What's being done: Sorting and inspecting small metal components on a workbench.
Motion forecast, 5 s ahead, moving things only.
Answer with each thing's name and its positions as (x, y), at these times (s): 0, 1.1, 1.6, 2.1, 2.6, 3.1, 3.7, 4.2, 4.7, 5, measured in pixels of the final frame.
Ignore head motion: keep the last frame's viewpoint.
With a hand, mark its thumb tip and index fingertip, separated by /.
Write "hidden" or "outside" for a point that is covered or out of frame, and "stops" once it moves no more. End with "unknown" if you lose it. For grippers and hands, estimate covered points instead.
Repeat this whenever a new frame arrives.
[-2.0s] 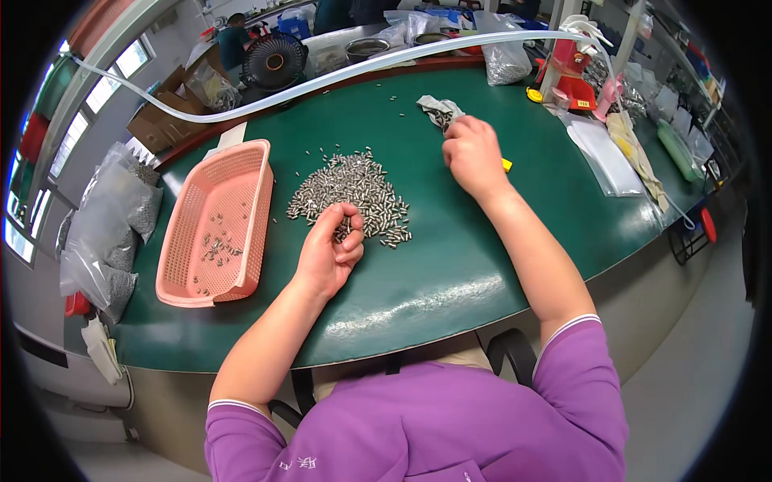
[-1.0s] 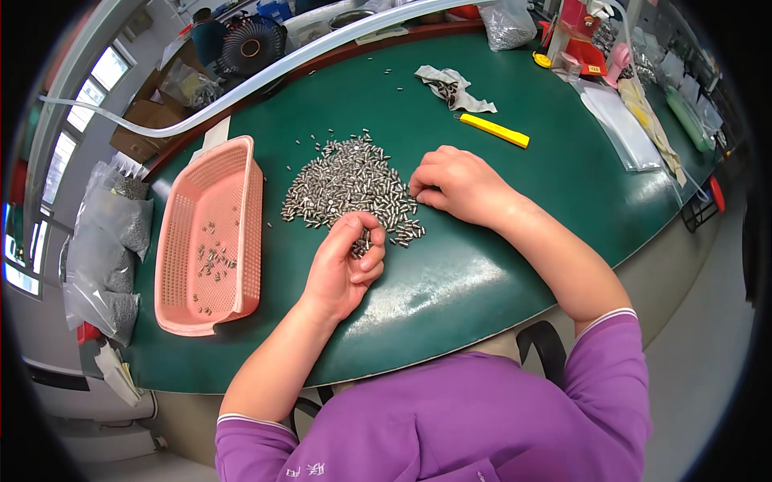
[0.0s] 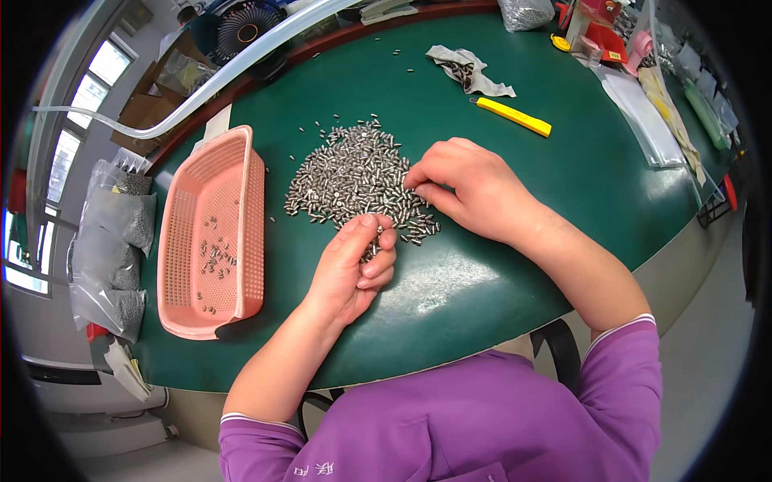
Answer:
small metal pin: hidden (429, 188) (429, 188) (395, 227) hidden hidden hidden hidden hidden hidden
small metal pin: hidden hidden hidden hidden (421, 195) (398, 217) (380, 225) hidden hidden hidden
left hand: (368, 214)/(387, 221) (380, 223)/(393, 225) (371, 220)/(392, 222) (388, 228)/(397, 223) (374, 222)/(395, 222) (390, 229)/(397, 217) (369, 216)/(390, 224) (384, 223)/(394, 224) (381, 222)/(394, 228) (374, 218)/(394, 225)
right hand: (426, 191)/(421, 182) (440, 180)/(433, 171) (440, 189)/(437, 180) (410, 210)/(402, 200) (436, 196)/(431, 190) (408, 216)/(406, 208) (434, 189)/(430, 181) (421, 214)/(417, 204) (430, 200)/(421, 191) (443, 216)/(434, 204)

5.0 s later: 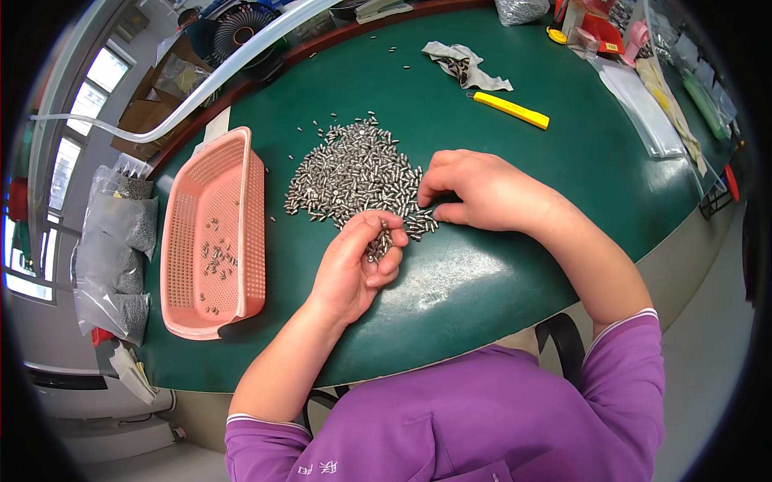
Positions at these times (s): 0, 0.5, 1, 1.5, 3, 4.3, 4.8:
handful of small metal pins: (379, 246) (377, 235) (381, 250) (383, 255) (387, 252) (222, 222) (221, 245)
small metal pin: (428, 211) (402, 222) (388, 233) hidden hidden hidden hidden
left hand: (373, 215)/(393, 221) (395, 231)/(400, 219) (382, 220)/(394, 225) (385, 224)/(397, 223) (389, 225)/(396, 222) (208, 196)/(220, 186) (234, 220)/(230, 203)
right hand: (443, 211)/(433, 199) (412, 222)/(407, 211) (447, 223)/(441, 204) (428, 217)/(425, 208) (411, 220)/(407, 207) (432, 154)/(425, 146) (430, 154)/(424, 146)

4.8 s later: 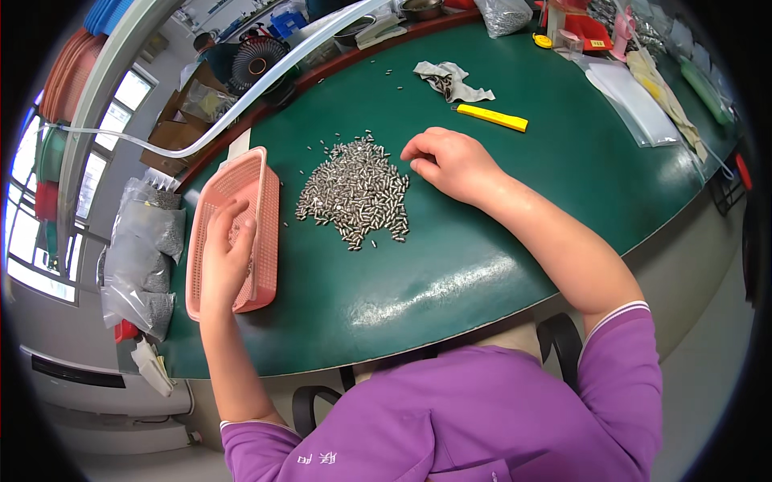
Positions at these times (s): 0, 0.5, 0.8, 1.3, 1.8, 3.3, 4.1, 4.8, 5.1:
handful of small metal pins: (239, 240) (239, 257) stops
small metal pin: hidden (410, 187) (379, 228) (367, 231) hidden hidden hidden hidden hidden
left hand: (252, 222)/(249, 209) (379, 243)/(384, 231) (378, 239)/(380, 222) (360, 229)/(374, 230) (368, 231)/(379, 226) (371, 228)/(382, 228) (372, 231)/(383, 227) (359, 223)/(382, 229) (363, 225)/(384, 228)
right hand: (417, 163)/(412, 157) (422, 184)/(417, 177) (388, 222)/(381, 220) (426, 171)/(416, 161) (420, 192)/(420, 184) (395, 209)/(391, 198) (404, 210)/(398, 200) (421, 205)/(414, 199) (420, 206)/(415, 199)

